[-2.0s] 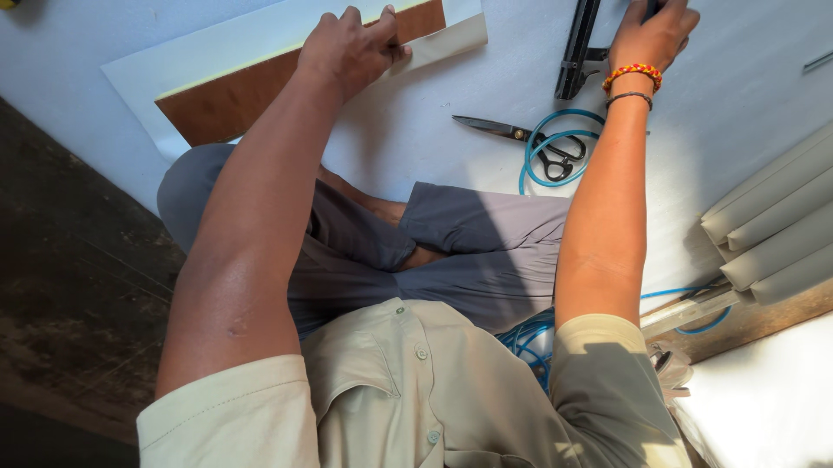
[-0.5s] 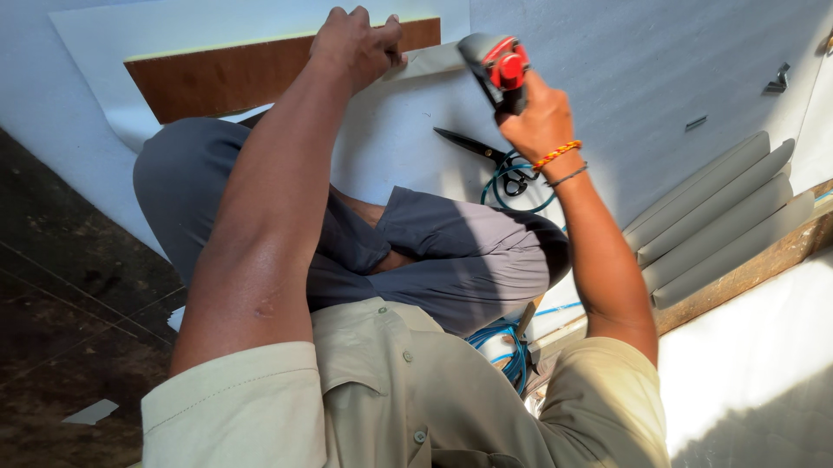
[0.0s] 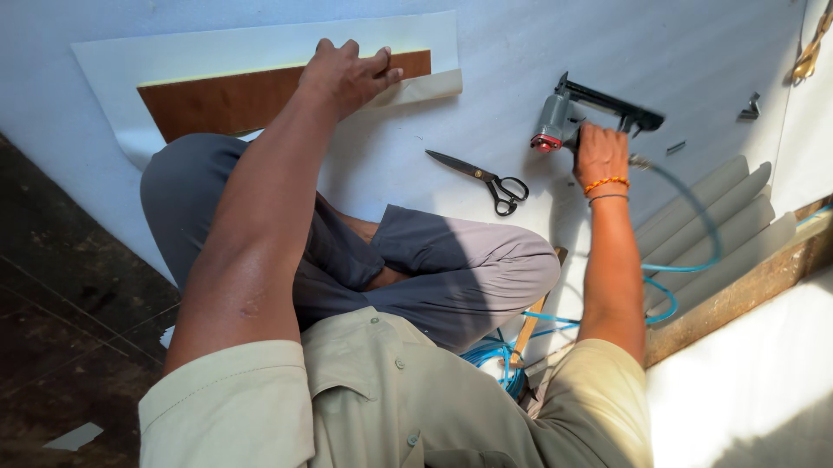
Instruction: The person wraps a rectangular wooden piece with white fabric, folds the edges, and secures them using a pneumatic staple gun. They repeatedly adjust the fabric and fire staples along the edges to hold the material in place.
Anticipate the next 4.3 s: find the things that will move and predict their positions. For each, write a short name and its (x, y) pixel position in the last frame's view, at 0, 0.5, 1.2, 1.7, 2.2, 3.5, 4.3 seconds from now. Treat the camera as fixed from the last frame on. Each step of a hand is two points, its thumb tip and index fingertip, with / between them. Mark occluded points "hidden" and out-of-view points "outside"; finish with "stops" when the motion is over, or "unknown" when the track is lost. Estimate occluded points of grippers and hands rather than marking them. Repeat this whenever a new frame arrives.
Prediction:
wooden board with white fabric cover: (280, 94) (269, 92) (289, 94) (296, 84) (302, 92) stops
grey and red pneumatic staple gun: (586, 117) (575, 131) (575, 131) (575, 131) (575, 131) (439, 94) (558, 125)
left hand: (349, 88)/(394, 68) (336, 68)/(362, 40) (382, 82)/(369, 65) (376, 74)/(358, 27) (377, 86)/(377, 87) (383, 99)/(387, 87) (381, 95)/(384, 88)
right hand: (582, 144)/(584, 129) (502, 126)/(511, 115) (390, 38)/(387, 17) (405, 51)/(406, 51) (477, 103)/(477, 96) (459, 119)/(464, 104) (564, 162)/(574, 136)

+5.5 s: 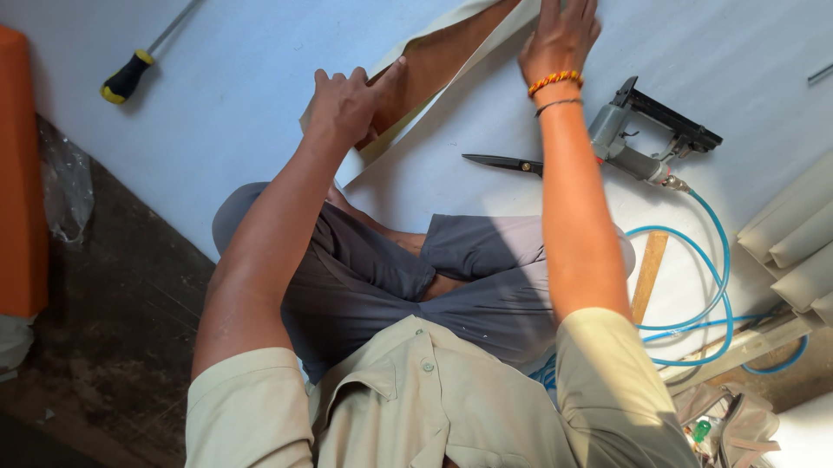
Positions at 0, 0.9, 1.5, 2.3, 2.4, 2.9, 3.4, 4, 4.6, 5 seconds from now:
wooden board with white fabric cover: (423, 68) (440, 78) (439, 89) (443, 139) (442, 140) (435, 114) (436, 111) (449, 100) (457, 93) (462, 86)
grey and red pneumatic staple gun: (644, 134) (644, 134) (644, 134) (644, 134) (644, 134) (644, 134) (644, 134) (632, 130) (511, 174) (480, 171)
left hand: (360, 128)/(396, 63) (401, 180)/(415, 115) (411, 164)/(433, 123) (425, 147)/(436, 128) (425, 145)/(437, 129) (414, 167)/(445, 119) (433, 167)/(444, 112) (440, 168)/(449, 115) (446, 167)/(456, 114) (450, 165)/(461, 115)
right hand: (540, 26)/outside (443, 147)/(448, 156) (433, 188)/(441, 185) (437, 193)/(441, 196) (437, 196)/(437, 196) (430, 189)/(429, 190) (428, 197)/(433, 194) (615, 173)/(637, 141) (544, 180)/(527, 151) (514, 175)/(494, 157)

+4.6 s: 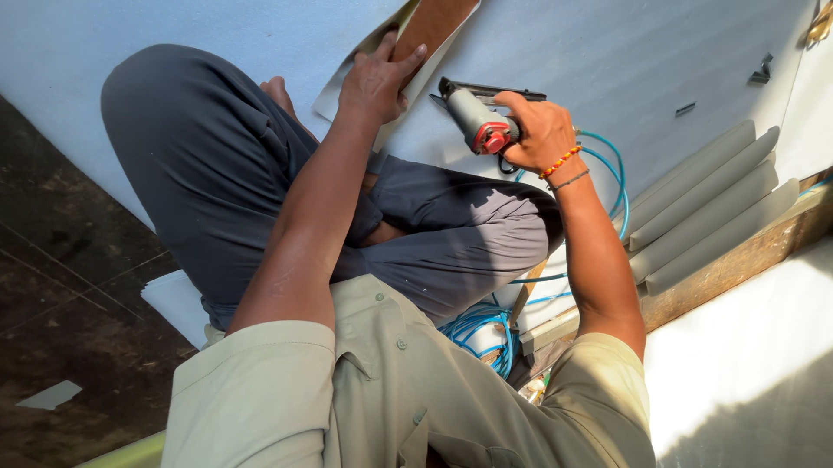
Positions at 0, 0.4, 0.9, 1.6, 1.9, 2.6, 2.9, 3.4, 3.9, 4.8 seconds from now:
wooden board with white fabric cover: (432, 23) (440, 16) (440, 17) outside (435, 5) (419, 20) (421, 16) (419, 24) (423, 29) (452, 3)
grey and red pneumatic staple gun: (487, 117) (455, 108) (533, 91) (555, 106) (555, 106) (555, 106) (555, 106) (555, 106) (547, 94) (470, 74)
left hand: (400, 103)/(426, 47) (406, 102)/(431, 49) (403, 103)/(430, 49) (396, 94)/(412, 56) (349, 54)/(344, 29) (360, 66)/(358, 65) (366, 48)/(359, 50) (389, 84)/(385, 79) (382, 97)/(386, 95) (394, 105)/(393, 93)
right hand: (505, 135)/(500, 101) (480, 123)/(466, 100) (545, 123)/(555, 97) (403, 78)/(402, 29) (371, 105)/(404, 26) (377, 92)/(406, 24) (378, 92)/(404, 25) (393, 72)/(409, 24) (546, 97)/(551, 84) (484, 103)/(491, 71)

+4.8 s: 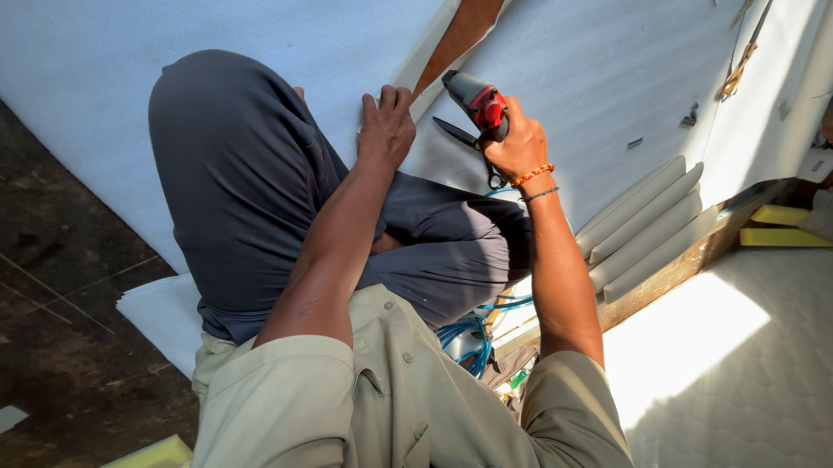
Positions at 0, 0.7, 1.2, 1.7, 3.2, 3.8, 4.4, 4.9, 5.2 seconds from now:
wooden board with white fabric cover: (458, 36) (463, 35) (459, 41) (468, 15) (446, 64) (432, 83) (443, 139) (472, 126) (474, 145)
grey and red pneumatic staple gun: (479, 104) (458, 106) (455, 111) (561, 106) (540, 142) stops
left hand: (396, 123)/(395, 111) (405, 128)/(404, 109) (403, 129)/(403, 112) (421, 122)/(408, 104) (416, 156)/(399, 110) (404, 162)/(385, 103) (388, 249)/(417, 228) (378, 256)/(413, 219) (365, 110)/(374, 98)
right hand: (489, 131)/(497, 103) (465, 138)/(471, 122) (463, 139)/(469, 126) (543, 137)/(569, 116) unknown

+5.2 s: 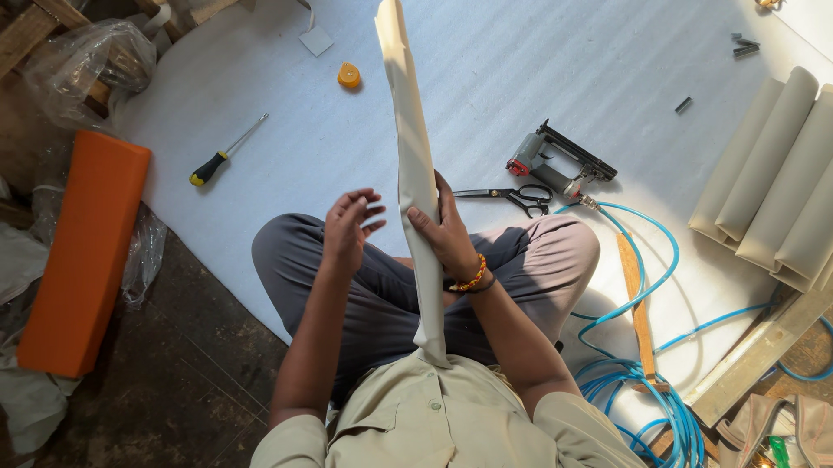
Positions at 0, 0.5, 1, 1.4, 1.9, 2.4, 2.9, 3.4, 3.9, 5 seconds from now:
wooden board with white fabric cover: (416, 175) (374, 187) (389, 202) (393, 202) (412, 207) (418, 257) (433, 251) (437, 203) (424, 201) (421, 240)
grey and red pneumatic staple gun: (558, 162) (558, 162) (558, 162) (558, 162) (558, 162) (558, 162) (558, 162) (554, 159) (559, 147) (605, 183)
left hand: (363, 201)/(371, 193) (314, 91)/(340, 96) (330, 134)/(356, 114) (333, 138)/(359, 145) (377, 143)/(393, 153) (408, 129)/(418, 146) (462, 115)/(448, 135) (475, 110)/(441, 123) (457, 98)/(425, 114) (476, 118)/(439, 142)
right hand: (411, 212)/(432, 171) (371, 263)/(412, 201) (391, 296)/(427, 230) (395, 297)/(432, 234) (394, 238)/(441, 162) (382, 213)/(445, 128) (425, 211)/(484, 125) (543, 187)/(561, 166) (564, 167)/(575, 152) (585, 219)/(597, 198)

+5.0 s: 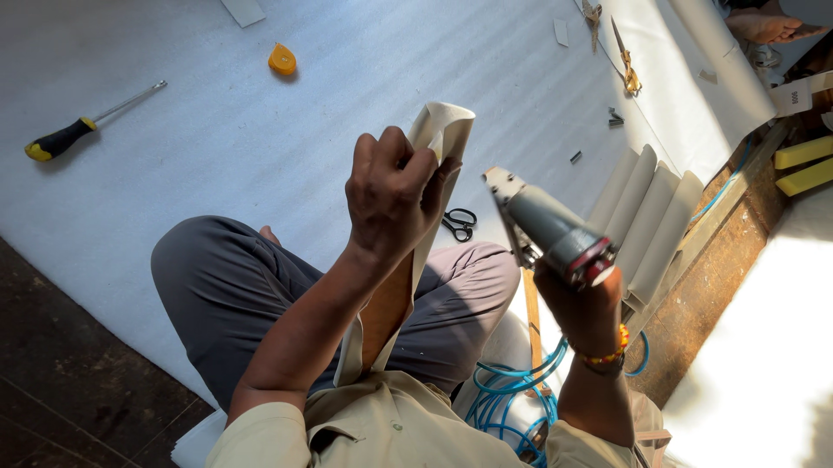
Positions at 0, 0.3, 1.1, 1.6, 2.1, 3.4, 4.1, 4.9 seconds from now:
wooden board with white fabric cover: (393, 279) (401, 260) (404, 261) (354, 253) (357, 263) (358, 265) (348, 260) (344, 265)
grey and red pneumatic staple gun: (549, 231) (531, 188) (511, 228) (511, 228) (511, 228) (511, 228) (511, 228) (515, 235)
left hand: (464, 161)/(423, 177) (443, 200)/(394, 116) (428, 201)/(417, 143) (360, 206)/(336, 162) (362, 214)/(338, 177) (375, 211)/(360, 166) (354, 229)/(342, 169) (354, 231)/(334, 174)
right hand: (536, 264)/(550, 247) (523, 216)/(543, 191) (460, 130)/(453, 136) (362, 113)/(362, 149) (357, 136)/(361, 170) (362, 155)/(365, 179) (349, 154)/(353, 175) (502, 265)/(519, 248)

